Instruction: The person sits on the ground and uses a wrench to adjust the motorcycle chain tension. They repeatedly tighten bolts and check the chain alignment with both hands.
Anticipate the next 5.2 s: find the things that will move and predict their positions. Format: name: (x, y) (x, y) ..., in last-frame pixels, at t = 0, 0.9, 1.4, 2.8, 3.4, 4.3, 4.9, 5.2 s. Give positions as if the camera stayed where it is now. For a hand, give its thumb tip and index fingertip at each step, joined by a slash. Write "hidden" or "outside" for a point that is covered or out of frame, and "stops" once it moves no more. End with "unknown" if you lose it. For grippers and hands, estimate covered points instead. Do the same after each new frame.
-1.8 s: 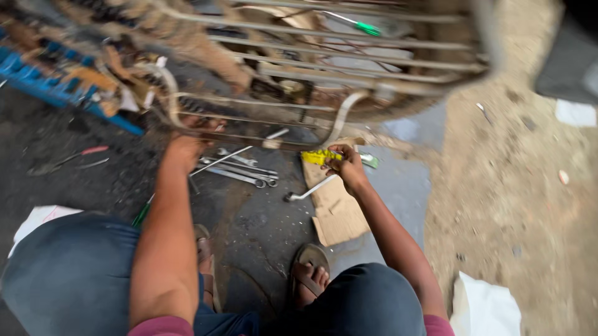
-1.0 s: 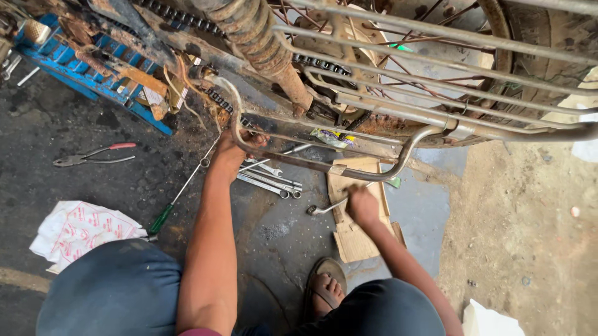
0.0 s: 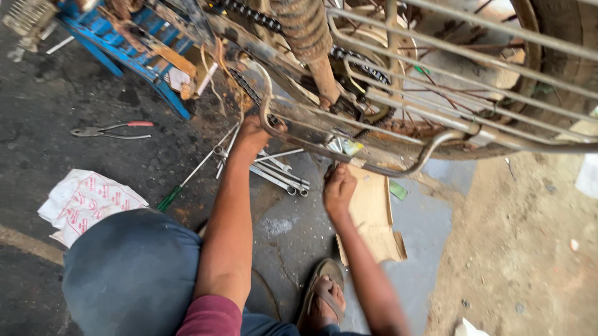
long silver ring spanner: (335, 164) (291, 187) (297, 184) (324, 220) stops
motorcycle drive chain: (252, 95) (245, 88) (242, 88) (282, 95) (301, 84) (276, 20) (290, 28) (302, 20)
left hand: (283, 128)/(277, 129) (278, 125)/(273, 118) (272, 130)/(264, 125) (301, 106)/(305, 109) (317, 92)/(319, 97) (251, 75)/(212, 76) (269, 69)/(268, 73) (276, 67)/(279, 67)
right hand: (340, 164)/(328, 176) (322, 157)/(302, 172) (323, 161)/(302, 171) (361, 124)/(368, 117) (365, 121)/(366, 122) (318, 137)/(316, 135) (369, 148)/(372, 152) (375, 126)/(380, 121)

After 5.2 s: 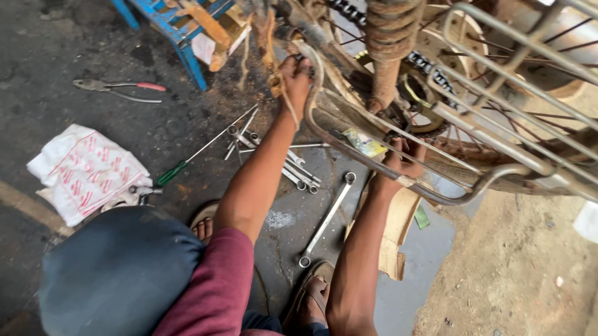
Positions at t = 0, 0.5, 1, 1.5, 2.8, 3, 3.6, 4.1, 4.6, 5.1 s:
motorcycle drive chain: (348, 11) (381, 114) (332, 82) (327, 83) (323, 85) (325, 85) (316, 78) (314, 71) stops
left hand: (309, 56)/(311, 56) (336, 57)/(334, 65) (345, 92)/(336, 85) (356, 105)/(348, 98) (355, 117)/(347, 105) (355, 116)/(351, 104) (341, 106)/(338, 113) (340, 97)/(340, 100) (345, 97)/(343, 99) (347, 100)/(340, 104)
right hand: (399, 138)/(406, 134) (400, 133)/(409, 125) (409, 138)/(412, 137) (406, 138)/(420, 142) (399, 138)/(408, 139) (399, 138)/(407, 136) (388, 137)/(390, 135) (367, 128)/(370, 140) (364, 125)/(368, 144) (363, 124)/(366, 130)

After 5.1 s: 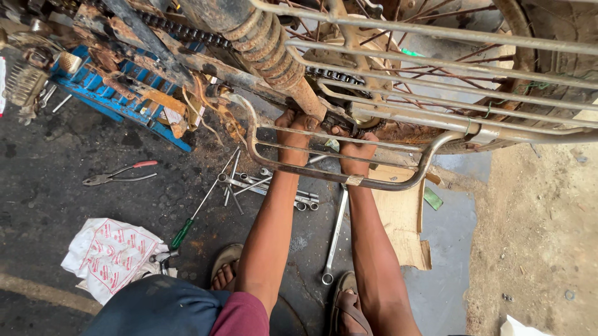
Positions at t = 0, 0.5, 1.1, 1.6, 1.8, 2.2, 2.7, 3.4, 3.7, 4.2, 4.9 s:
motorcycle drive chain: (271, 99) (272, 102) (279, 103) (282, 99) (283, 101) (284, 105) (287, 111) (289, 119) (290, 120) (286, 122) (279, 123)
left hand: (309, 112)/(304, 119) (313, 115)/(308, 120) (319, 112)/(317, 112) (319, 111)/(319, 112) (318, 112)/(317, 116) (313, 116)/(310, 119) (311, 123)/(317, 123) (316, 129)/(317, 129) (317, 132)/(319, 133) (316, 139)/(318, 139) (315, 141)/(317, 141)
right hand: (334, 128)/(340, 132) (338, 129)/(345, 134) (343, 127)/(361, 126) (347, 129)/(366, 125) (346, 129)/(363, 124) (343, 128)/(354, 131) (351, 132)/(355, 129) (325, 145)/(331, 133) (326, 144)/(330, 137) (332, 145)/(331, 142) (362, 161)/(364, 159)

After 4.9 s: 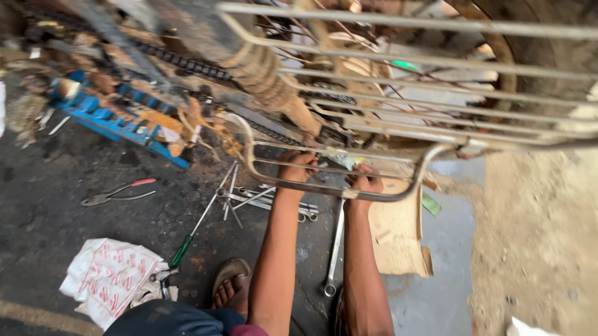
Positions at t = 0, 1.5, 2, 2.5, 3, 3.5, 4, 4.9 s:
motorcycle drive chain: (276, 135) (288, 122) (293, 122) (292, 120) (280, 115) (272, 115) stops
left hand: (312, 152)/(314, 152) (323, 127)/(327, 131) (325, 125)/(329, 129) (326, 127)/(326, 126) (314, 130)/(311, 126) (312, 132)/(315, 129) (316, 126)/(316, 132) (307, 124)/(308, 136)
right hand: (360, 169)/(361, 167) (366, 141)/(367, 136) (368, 141)/(369, 133) (366, 143)/(368, 141) (350, 139)/(355, 141) (339, 141)/(345, 137) (338, 141)/(345, 137) (337, 141)/(343, 142)

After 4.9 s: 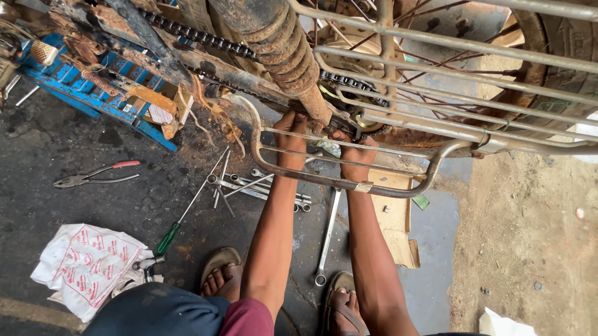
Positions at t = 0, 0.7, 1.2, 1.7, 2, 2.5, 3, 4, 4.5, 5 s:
long silver ring spanner: (329, 232) (329, 232) (329, 232) (329, 232) (329, 232) (329, 232) (329, 232) (336, 201) (330, 194) (342, 221)
motorcycle drive chain: (271, 103) (271, 103) (272, 103) (273, 107) (271, 105) (267, 104) (268, 124) (262, 131) (261, 132) (279, 142)
left hand: (305, 114)/(305, 126) (307, 118)/(299, 118) (310, 119)/(301, 117) (309, 120)/(303, 118) (309, 122)/(304, 118) (301, 124)/(291, 116) (287, 130)/(286, 128) (280, 142)/(275, 140) (281, 139)/(278, 139) (288, 139)/(278, 125)
right hand: (335, 133)/(340, 134) (337, 132)/(341, 139) (336, 130)/(339, 135) (335, 136)/(341, 135) (336, 134)/(340, 135) (330, 137)/(334, 138) (362, 145)/(368, 137) (341, 206)/(325, 218) (335, 188)/(318, 193) (316, 202)/(324, 197)

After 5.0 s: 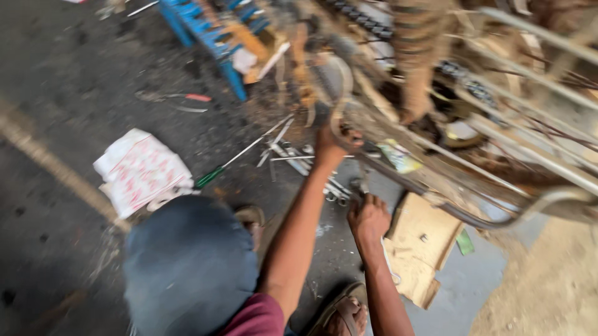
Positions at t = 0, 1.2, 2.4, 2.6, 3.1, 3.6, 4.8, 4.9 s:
motorcycle drive chain: (344, 129) (375, 97) (342, 129) (335, 121) (326, 117) (325, 111) stops
dark metal hammer: hidden (226, 227) (324, 204) (346, 199) (411, 205) (386, 171) (404, 203) (389, 171)
left hand: (355, 130)/(350, 112) (378, 127)/(370, 121) (354, 146)/(356, 146) (347, 139)/(349, 138) (342, 141)/(341, 137) (345, 142)/(347, 138) (346, 139)/(344, 136) (348, 138)/(346, 137)
right hand: (355, 203)/(364, 201) (384, 125)/(393, 127) (327, 162)/(334, 149) (345, 212)/(350, 194) (387, 210)/(374, 198) (372, 184)/(363, 190) (388, 205)/(372, 196) (372, 184)/(362, 182)

